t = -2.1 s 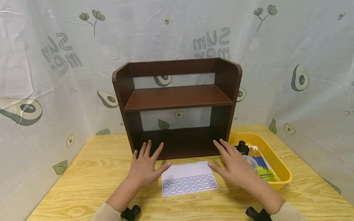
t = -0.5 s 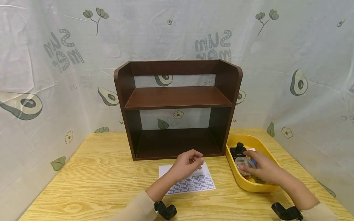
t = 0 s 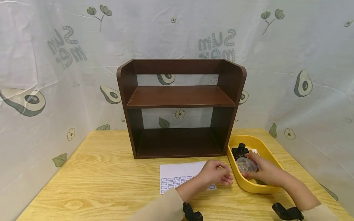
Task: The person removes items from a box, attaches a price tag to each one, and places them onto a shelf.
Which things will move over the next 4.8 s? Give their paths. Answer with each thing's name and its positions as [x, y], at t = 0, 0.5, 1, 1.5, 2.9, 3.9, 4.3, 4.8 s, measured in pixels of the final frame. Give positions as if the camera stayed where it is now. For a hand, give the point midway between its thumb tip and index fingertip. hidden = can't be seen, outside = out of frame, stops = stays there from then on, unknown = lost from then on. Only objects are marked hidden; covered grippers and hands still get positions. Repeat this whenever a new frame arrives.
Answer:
white sheet of price labels: [184, 176] [184, 176] [184, 176] [184, 176] [179, 178] [170, 159] [178, 152] [182, 150]
clear round tub of pins: [246, 166] [246, 167] [246, 167] [248, 164] [206, 166] [193, 184] [192, 186] [191, 187]
small blue-bordered price sticker: [164, 180] [164, 180] [164, 180] [164, 180] [158, 182] [153, 169] [158, 164] [162, 163]
left hand: [234, 170] [245, 174] [245, 174] [236, 170] [173, 170] [165, 149] [168, 142] [173, 141]
right hand: [246, 164] [248, 165] [248, 166] [251, 161] [210, 164] [196, 181] [194, 184] [199, 162]

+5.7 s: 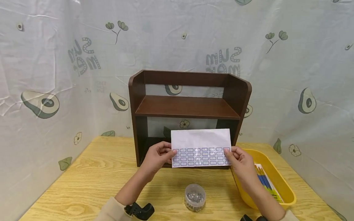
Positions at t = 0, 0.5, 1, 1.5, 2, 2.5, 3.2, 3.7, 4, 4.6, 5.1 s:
white sheet of price labels: [201, 148] [195, 148] [190, 152] [191, 155] [192, 154] [191, 153] [172, 165] [157, 179] [154, 182] [152, 185] [152, 184]
small blue-bordered price sticker: [176, 151] [176, 151] [185, 156] [189, 158] [189, 157] [188, 159] [200, 162] [206, 175] [205, 186] [201, 203] [199, 208]
left hand: [179, 151] [183, 153] [191, 156] [196, 159] [194, 155] [191, 153] [158, 162] [136, 178] [131, 183] [128, 191] [156, 186]
right hand: [227, 150] [226, 148] [197, 156] [196, 158] [196, 161] [195, 162] [207, 165] [212, 175] [211, 187] [208, 203] [205, 207]

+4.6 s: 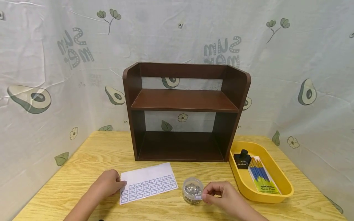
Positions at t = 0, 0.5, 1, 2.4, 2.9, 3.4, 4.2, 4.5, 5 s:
left hand: [125, 186] [153, 181] [193, 183] [197, 190] stops
right hand: [205, 197] [203, 201] [202, 203] [202, 203] [203, 204] [199, 199] [200, 195] stops

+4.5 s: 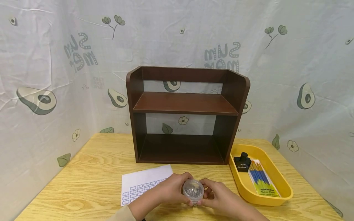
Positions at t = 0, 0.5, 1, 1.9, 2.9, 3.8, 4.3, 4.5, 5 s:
clear round tub of pins: [193, 192] [193, 191] [194, 192] [193, 190] [166, 153] [158, 150] stops
small blue-bordered price sticker: [195, 204] [195, 204] [196, 203] [196, 200] [169, 160] [161, 156] stops
left hand: [197, 194] [197, 194] [198, 193] [197, 189] [170, 152] [160, 148] stops
right hand: [199, 195] [199, 194] [203, 190] [239, 123] stops

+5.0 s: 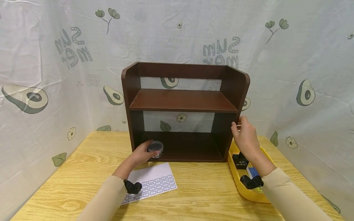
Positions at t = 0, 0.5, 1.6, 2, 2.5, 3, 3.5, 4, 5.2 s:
left hand: [159, 147] [159, 146] [166, 135] [183, 144] [207, 163] [230, 175] [239, 178] [244, 180] [244, 180]
right hand: [238, 122] [238, 122] [238, 123] [237, 123] [237, 138] [242, 153] [245, 157] [246, 158] [248, 161]

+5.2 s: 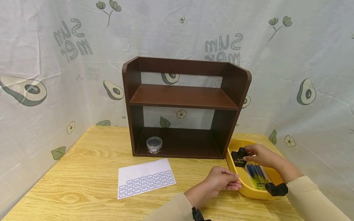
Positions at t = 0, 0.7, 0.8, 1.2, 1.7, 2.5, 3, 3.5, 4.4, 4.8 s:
black ink bottle: [240, 158] [241, 156] [241, 155] [243, 149] [231, 149] [209, 161] [194, 174] [186, 182] stops
left hand: [243, 177] [243, 178] [243, 178] [243, 178] [240, 178] [199, 188] [163, 167] [138, 169] [132, 173] [139, 170]
right hand: [247, 159] [249, 152] [250, 151] [250, 147] [237, 146] [215, 159] [200, 172] [192, 182] [190, 184] [189, 184]

